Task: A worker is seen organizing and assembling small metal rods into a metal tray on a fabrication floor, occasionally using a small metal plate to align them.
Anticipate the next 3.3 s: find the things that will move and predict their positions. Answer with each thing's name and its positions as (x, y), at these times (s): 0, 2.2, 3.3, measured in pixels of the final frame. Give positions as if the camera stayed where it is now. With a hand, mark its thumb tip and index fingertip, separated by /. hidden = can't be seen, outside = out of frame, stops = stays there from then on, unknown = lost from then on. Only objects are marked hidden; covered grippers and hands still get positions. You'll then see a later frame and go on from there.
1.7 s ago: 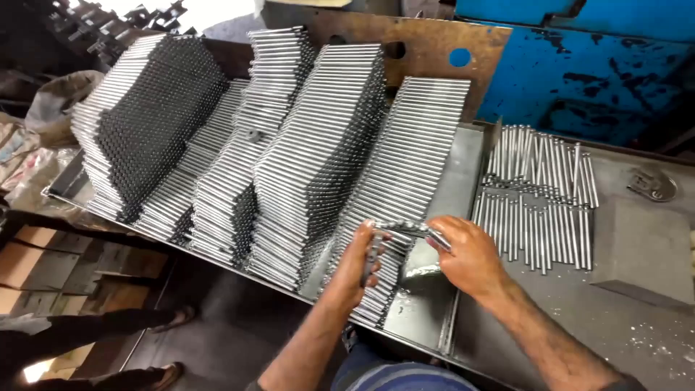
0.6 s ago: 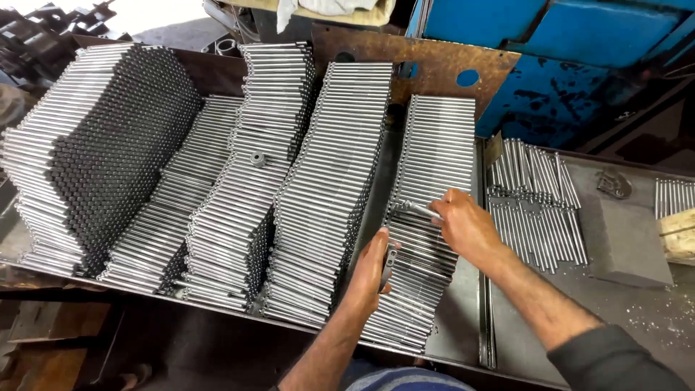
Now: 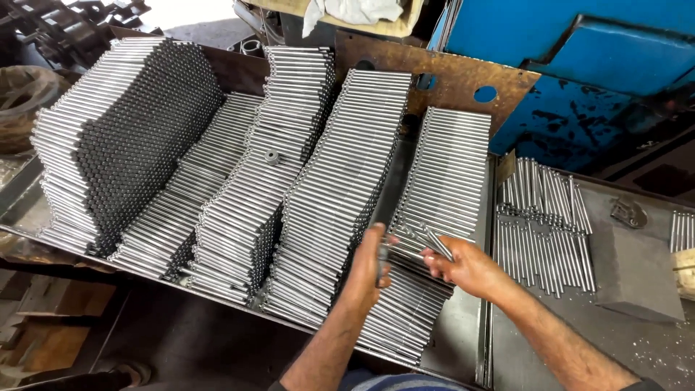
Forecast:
small metal gauge plate: (381, 258) hidden (391, 220)
handful of metal rods: (429, 242) (416, 260) hidden
left hand: (384, 227)/(398, 243) (381, 237)/(396, 240) (384, 203)/(403, 203)
right hand: (429, 255)/(427, 255) (431, 264)/(423, 266) (446, 251)/(494, 219)

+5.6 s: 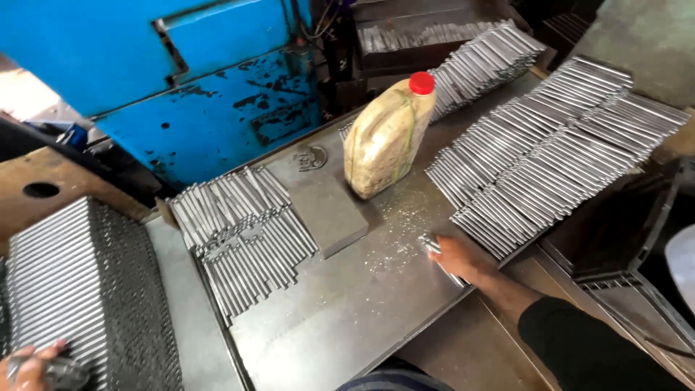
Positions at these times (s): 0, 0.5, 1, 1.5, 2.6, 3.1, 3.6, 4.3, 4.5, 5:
small metal gauge plate: (60, 375) (49, 386) outside outside outside outside outside outside outside outside
handful of metal rods: (441, 256) (363, 274) (225, 320) outside outside (15, 380) outside outside outside outside
left hand: (48, 361)/(55, 346) (29, 360)/(3, 359) outside outside outside outside outside outside outside outside
right hand: (429, 254)/(436, 251) (351, 273)/(348, 266) (221, 344)/(216, 334) outside outside (41, 384)/(31, 372) outside outside outside outside

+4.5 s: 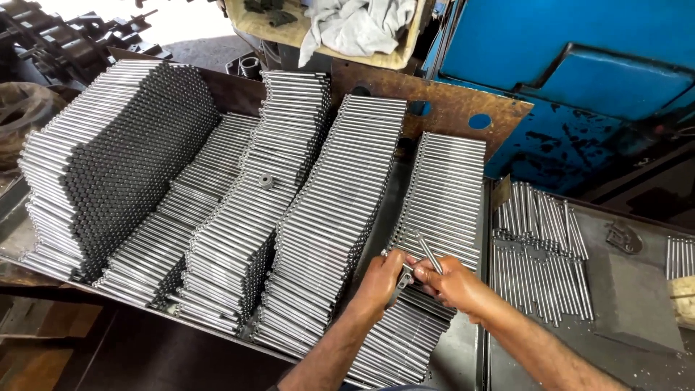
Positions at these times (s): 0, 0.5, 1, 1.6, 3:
small metal gauge plate: (402, 285) (425, 277) (472, 290) (409, 322) (379, 255)
handful of metal rods: (428, 254) (428, 275) (459, 291) (586, 219) hidden
left hand: (401, 257)/(415, 269) (445, 298)/(435, 294) (487, 308)/(481, 285) (428, 342)/(409, 290) (370, 221)/(401, 234)
right hand: (415, 267)/(419, 282) (455, 293)/(434, 276) (482, 302)/(469, 291) (570, 216)/(568, 212) (470, 231)/(442, 205)

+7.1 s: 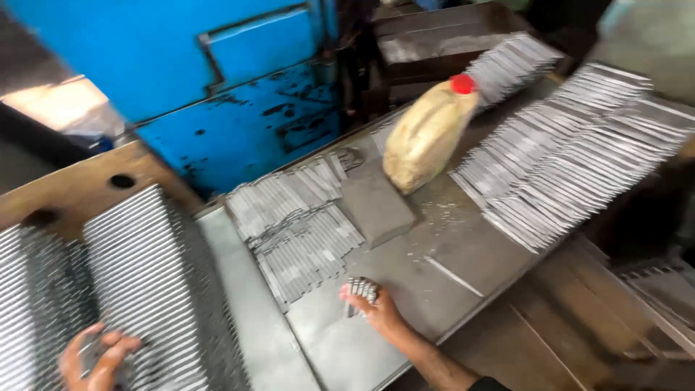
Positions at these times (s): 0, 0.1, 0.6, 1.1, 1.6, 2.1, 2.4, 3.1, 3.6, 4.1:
small metal gauge plate: (96, 356) outside outside outside outside outside outside outside outside outside
handful of metal rods: (361, 293) (357, 294) outside (116, 366) outside (101, 387) (117, 354) (122, 334) outside outside
left hand: (142, 350)/(143, 342) (87, 390)/(82, 364) outside outside outside outside outside outside outside outside
right hand: (347, 296)/(344, 292) (343, 306)/(341, 304) (169, 387)/(148, 382) (150, 363)/(135, 358) outside outside/(113, 388) (148, 355)/(136, 351) (149, 335)/(139, 331) outside outside

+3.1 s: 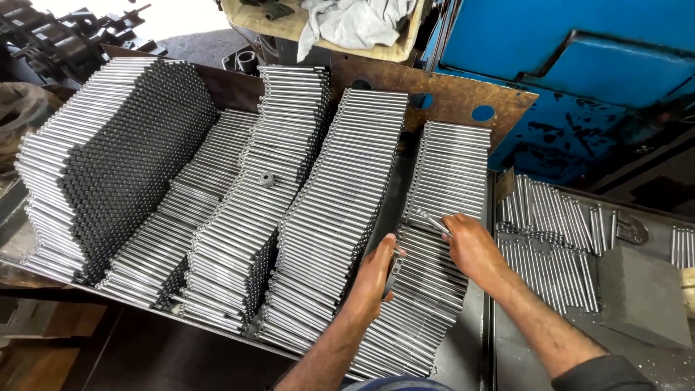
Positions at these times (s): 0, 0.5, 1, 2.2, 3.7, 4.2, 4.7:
small metal gauge plate: (393, 274) (403, 272) (398, 276) (402, 290) (380, 285) (404, 242) (438, 138)
handful of metal rods: (432, 222) (427, 257) (417, 261) (411, 278) hidden hidden hidden
left hand: (396, 230)/(389, 252) (407, 243)/(411, 256) (399, 242)/(395, 259) (399, 263)/(418, 273) (366, 247)/(398, 266) (415, 219)/(416, 214) (459, 113)/(426, 124)
right hand: (450, 239)/(443, 230) (419, 270)/(421, 286) (416, 272)/(415, 287) (413, 283)/(426, 301) (438, 270)/(428, 241) (462, 180)/(452, 153) (464, 173)/(500, 146)

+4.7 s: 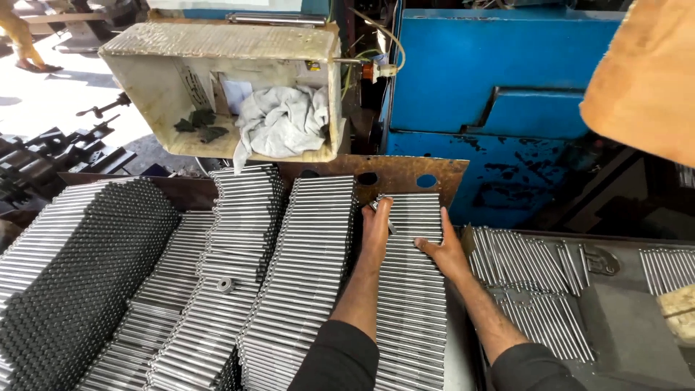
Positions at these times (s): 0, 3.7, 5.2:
small metal gauge plate: (382, 215) hidden outside
handful of metal rods: hidden (585, 369) (401, 352)
left hand: (392, 193)/(371, 202) (386, 375)/(388, 360) (359, 354)/(382, 363)
right hand: (416, 242)/(445, 209) (530, 366)/(536, 375) (391, 380)/(405, 373)

